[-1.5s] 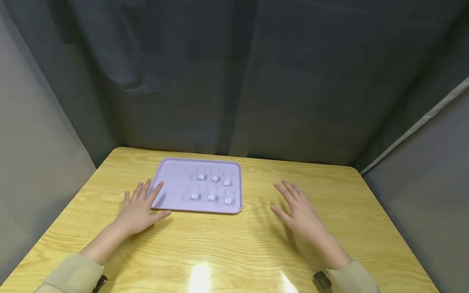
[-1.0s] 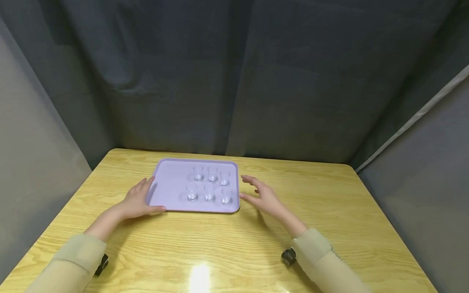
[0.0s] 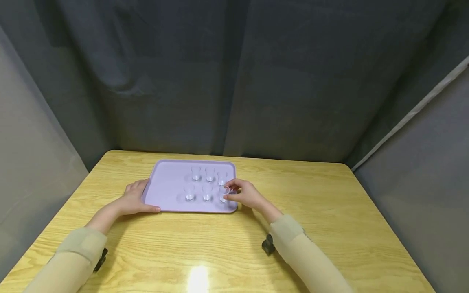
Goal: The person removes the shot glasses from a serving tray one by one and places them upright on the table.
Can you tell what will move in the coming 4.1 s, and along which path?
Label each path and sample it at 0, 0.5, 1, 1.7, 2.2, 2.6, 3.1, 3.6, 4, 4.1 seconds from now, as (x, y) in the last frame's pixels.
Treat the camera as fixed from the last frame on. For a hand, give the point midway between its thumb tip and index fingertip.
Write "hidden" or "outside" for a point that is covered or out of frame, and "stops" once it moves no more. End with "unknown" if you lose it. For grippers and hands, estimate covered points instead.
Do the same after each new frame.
clear shot glass: (224, 195) (229, 188) (245, 173) (257, 166) (258, 170) stops
right hand: (232, 192) (236, 185) (252, 169) (264, 162) (265, 166) (265, 166) (268, 162) (264, 157) (257, 159) (254, 161)

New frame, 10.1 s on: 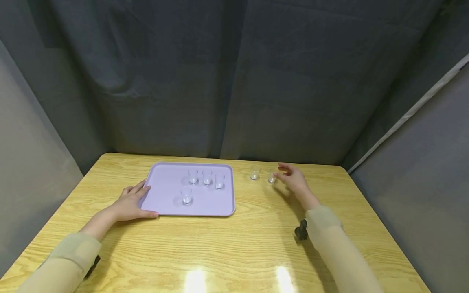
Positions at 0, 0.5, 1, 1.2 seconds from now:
right hand: (283, 168) (280, 163) (271, 162) (266, 163)

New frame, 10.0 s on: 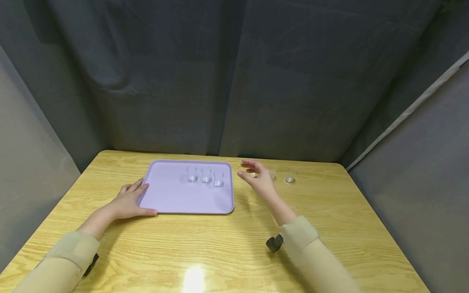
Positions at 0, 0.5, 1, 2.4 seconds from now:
clear shot glass: (218, 179) (218, 179) (218, 179) (228, 171)
right hand: (247, 166) (233, 172) (227, 174) (234, 167)

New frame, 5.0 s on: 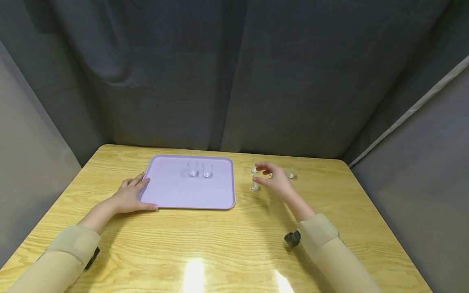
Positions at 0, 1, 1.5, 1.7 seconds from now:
right hand: (260, 170) (230, 169) (221, 168) (218, 168)

